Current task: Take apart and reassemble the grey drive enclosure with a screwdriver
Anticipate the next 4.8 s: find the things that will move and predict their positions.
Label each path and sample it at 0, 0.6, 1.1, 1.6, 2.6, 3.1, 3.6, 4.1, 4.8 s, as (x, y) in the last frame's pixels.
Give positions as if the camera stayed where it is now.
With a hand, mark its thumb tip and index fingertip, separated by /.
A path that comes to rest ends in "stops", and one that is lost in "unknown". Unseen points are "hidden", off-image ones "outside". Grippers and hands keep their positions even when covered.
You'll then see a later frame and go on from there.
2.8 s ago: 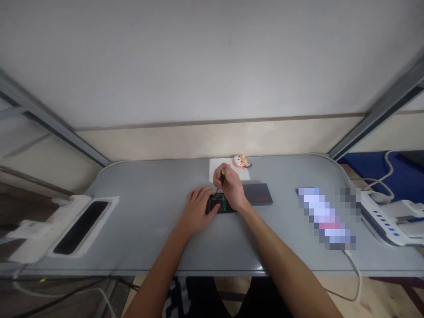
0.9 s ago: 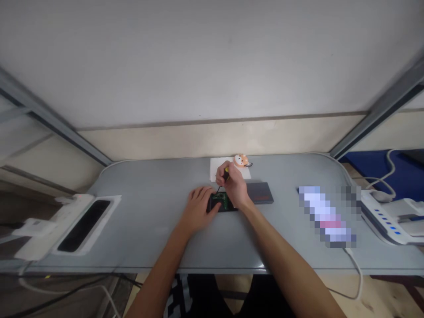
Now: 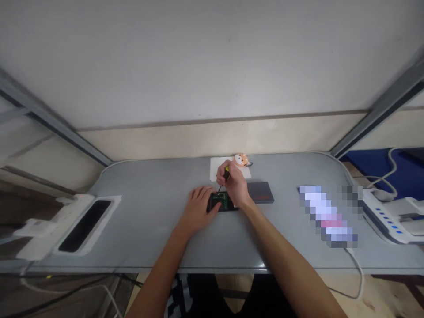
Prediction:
black and yellow screwdriver: (225, 176) (226, 175) (226, 176) (226, 176) (227, 176) (227, 176) (226, 176) (227, 176) (244, 167)
left hand: (217, 203)/(217, 194) (218, 203)/(218, 194) (218, 203)/(217, 193) (218, 203)/(217, 193) (218, 203)/(217, 194) (218, 202)/(217, 194) (218, 203)/(217, 194) (218, 203)/(218, 194) (210, 193)/(213, 194)
right hand: (232, 159)/(224, 174) (233, 159)/(225, 174) (232, 159)/(226, 174) (231, 160)/(225, 174) (233, 159)/(226, 173) (234, 157)/(227, 173) (233, 159)/(226, 174) (234, 158)/(227, 173) (255, 149)/(247, 164)

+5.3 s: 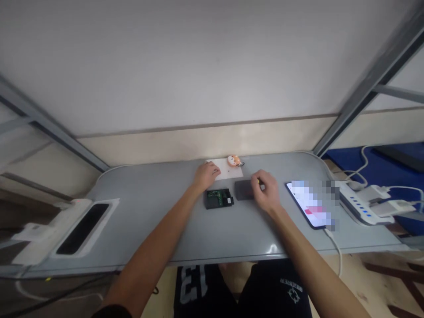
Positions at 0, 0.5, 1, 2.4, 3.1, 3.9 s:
green circuit board: (223, 197) (225, 196) (224, 191) (235, 221) stops
left hand: (221, 172)/(221, 174) (226, 189)/(227, 177) (225, 200)/(225, 178) (210, 202)/(210, 190) (211, 202)/(208, 187) (210, 202)/(207, 188)
right hand: (253, 177)/(254, 185) (260, 177)/(256, 184) (248, 186)/(245, 184) stops

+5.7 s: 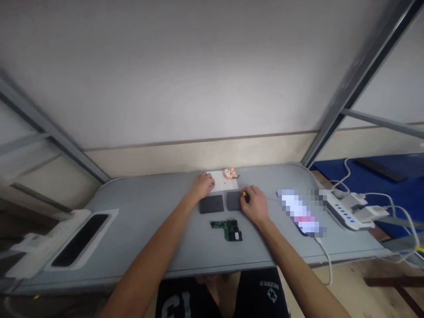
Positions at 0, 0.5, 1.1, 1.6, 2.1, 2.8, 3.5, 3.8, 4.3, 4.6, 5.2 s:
black and yellow screwdriver: (251, 196) (252, 197) (251, 196) (251, 195) (252, 196) (250, 201) (246, 228) (252, 223) (252, 220) (252, 221) (240, 229)
green circuit board: (231, 230) (231, 230) (231, 230) (231, 230) (231, 230) (231, 230) (226, 221) (226, 221) (227, 220) (227, 221) (225, 226)
left hand: (214, 186)/(215, 188) (224, 185)/(225, 188) (229, 187)/(228, 185) (209, 186)/(212, 187) (202, 194)/(205, 191) (201, 195)/(203, 191) (200, 196)/(202, 193) (200, 196)/(203, 193) (196, 196)/(200, 195) (196, 199)/(201, 198) (196, 198)/(202, 198)
right hand: (244, 197)/(241, 195) (244, 196)/(241, 195) (244, 196)/(241, 194) (244, 195)/(241, 194) (243, 193)/(240, 194) (238, 198)/(237, 199) (231, 228)/(231, 221) (237, 221)/(236, 212) (239, 219)/(238, 208) (239, 219)/(237, 209) (228, 236)/(227, 229)

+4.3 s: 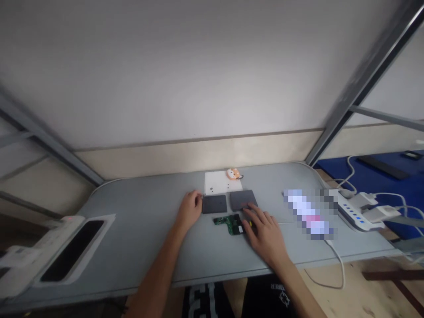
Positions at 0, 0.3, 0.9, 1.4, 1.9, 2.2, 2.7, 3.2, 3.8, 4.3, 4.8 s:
black and yellow screwdriver: (260, 223) (260, 224) (248, 233) (233, 207) (235, 207) (235, 209) (234, 209) (234, 209) (243, 195) (286, 182) (264, 179)
green circuit board: (233, 223) (232, 224) (231, 230) (219, 204) (220, 205) (220, 206) (219, 207) (219, 207) (223, 207) stops
left hand: (198, 198)/(203, 197) (199, 201)/(204, 200) (199, 200)/(205, 200) (201, 202)/(206, 201) (204, 202)/(208, 201) (204, 204)/(208, 204) (203, 206)/(206, 206) (203, 206)/(207, 205) (201, 203)/(205, 203) (217, 209)/(220, 197) (224, 214)/(226, 200)
right hand: (246, 222)/(244, 211) (246, 222)/(244, 211) (235, 241)/(234, 234) (220, 213)/(221, 206) (225, 213)/(224, 205) (226, 214)/(224, 207) (224, 214)/(223, 208) (223, 215)/(220, 208) (237, 193)/(233, 193) (273, 174)/(283, 162) unknown

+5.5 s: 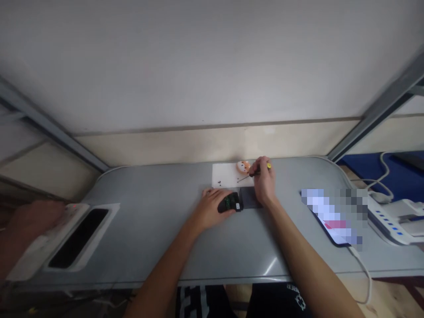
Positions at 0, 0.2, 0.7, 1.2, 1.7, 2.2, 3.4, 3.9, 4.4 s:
black and yellow screwdriver: (258, 171) (257, 172) (250, 176) (250, 176) (246, 177) (245, 178) (243, 180) (241, 182) (240, 183)
left hand: (232, 211)/(234, 195) (233, 211)/(234, 195) (225, 195)/(226, 193) (228, 198)/(228, 194) (234, 208)/(234, 193) (234, 208)/(235, 195) (234, 208)/(234, 199) (235, 209)/(234, 204) (235, 208)/(234, 203)
right hand: (265, 157)/(259, 165) (267, 156)/(260, 164) (261, 156)/(256, 165) (261, 159)/(249, 165) (249, 165)/(242, 171) (248, 165)/(241, 171) (246, 170)/(236, 176) (244, 171)/(234, 178) (242, 173)/(233, 179)

